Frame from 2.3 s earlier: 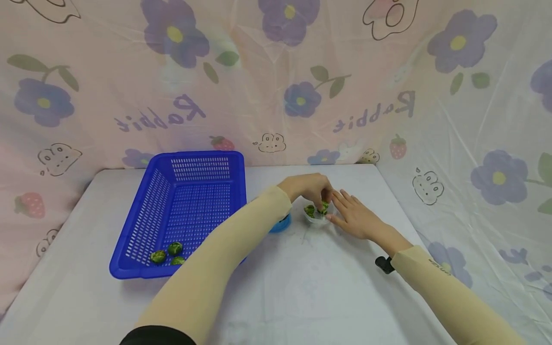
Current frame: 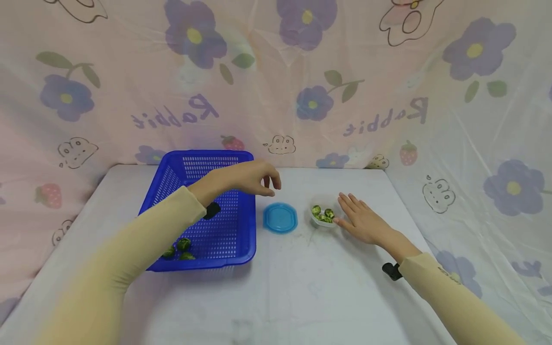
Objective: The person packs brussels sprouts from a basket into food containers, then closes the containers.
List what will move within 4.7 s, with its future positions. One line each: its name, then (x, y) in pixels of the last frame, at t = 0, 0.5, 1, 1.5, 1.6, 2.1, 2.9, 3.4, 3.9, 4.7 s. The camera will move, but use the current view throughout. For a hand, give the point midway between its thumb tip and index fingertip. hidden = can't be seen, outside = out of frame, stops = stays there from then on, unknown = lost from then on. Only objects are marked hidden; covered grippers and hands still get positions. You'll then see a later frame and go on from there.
brussels sprout: (184, 244) (184, 244) (184, 244) (184, 244) (184, 244) (183, 245) (184, 229) (201, 212) (230, 197) (285, 185)
left hand: (278, 195) (245, 200) (207, 224) (187, 245) (186, 247) (187, 251) (188, 236) (205, 219) (234, 203) (288, 190)

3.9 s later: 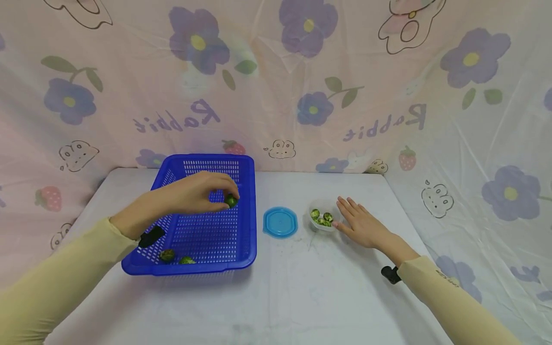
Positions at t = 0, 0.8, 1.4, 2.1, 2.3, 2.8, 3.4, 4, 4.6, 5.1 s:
brussels sprout: (231, 200) (285, 189) (325, 190) (329, 203) (327, 207) (322, 214) stops
left hand: (235, 206) (289, 193) (329, 194) (333, 206) (331, 209) (330, 211) (330, 204) (321, 196) (281, 196) (234, 207)

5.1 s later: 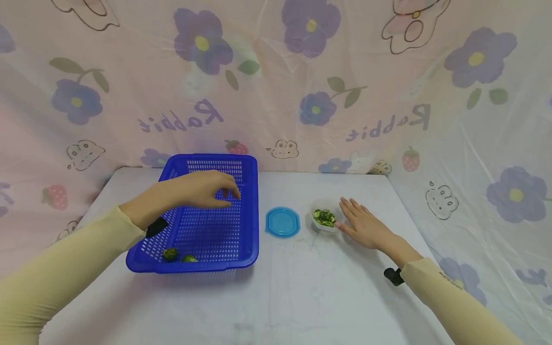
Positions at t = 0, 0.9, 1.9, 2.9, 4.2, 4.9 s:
brussels sprout: (170, 254) (170, 254) (173, 250) (199, 223) (284, 190) (328, 193)
left hand: (236, 206) (179, 247) (176, 255) (202, 229) (286, 194) (331, 195)

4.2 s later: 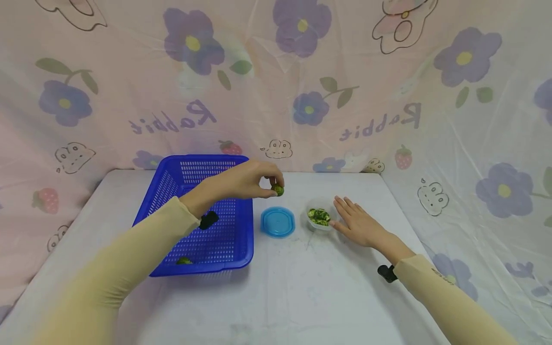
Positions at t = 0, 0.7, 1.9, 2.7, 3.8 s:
brussels sprout: (278, 190) (321, 192) (320, 215) stops
left hand: (281, 194) (325, 194) (324, 217) (328, 203) (267, 181)

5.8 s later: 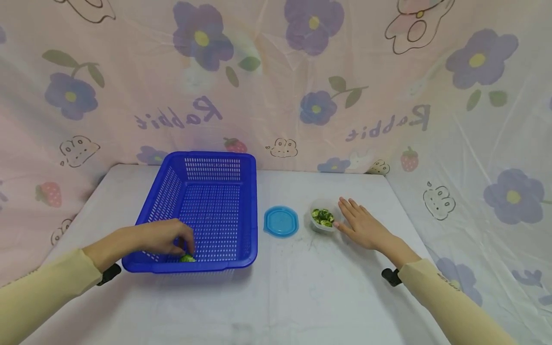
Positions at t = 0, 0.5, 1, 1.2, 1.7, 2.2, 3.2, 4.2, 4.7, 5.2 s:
brussels sprout: (187, 259) (186, 258) (186, 257) (187, 257) (188, 248) (198, 226) (267, 197) (324, 200) (326, 210) (322, 214)
left hand: (189, 257) (188, 257) (190, 259) (189, 259) (190, 250) (200, 229) (268, 199) (326, 200) (331, 208) (327, 215)

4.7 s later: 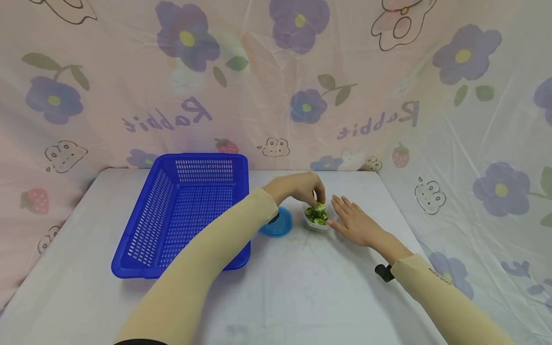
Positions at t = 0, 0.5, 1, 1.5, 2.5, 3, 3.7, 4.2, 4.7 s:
left hand: (323, 207) (320, 213) (317, 213) (314, 203) (276, 205) (272, 208) unknown
right hand: (334, 213) (334, 212) (334, 213) (334, 212) (304, 221) (294, 233) stops

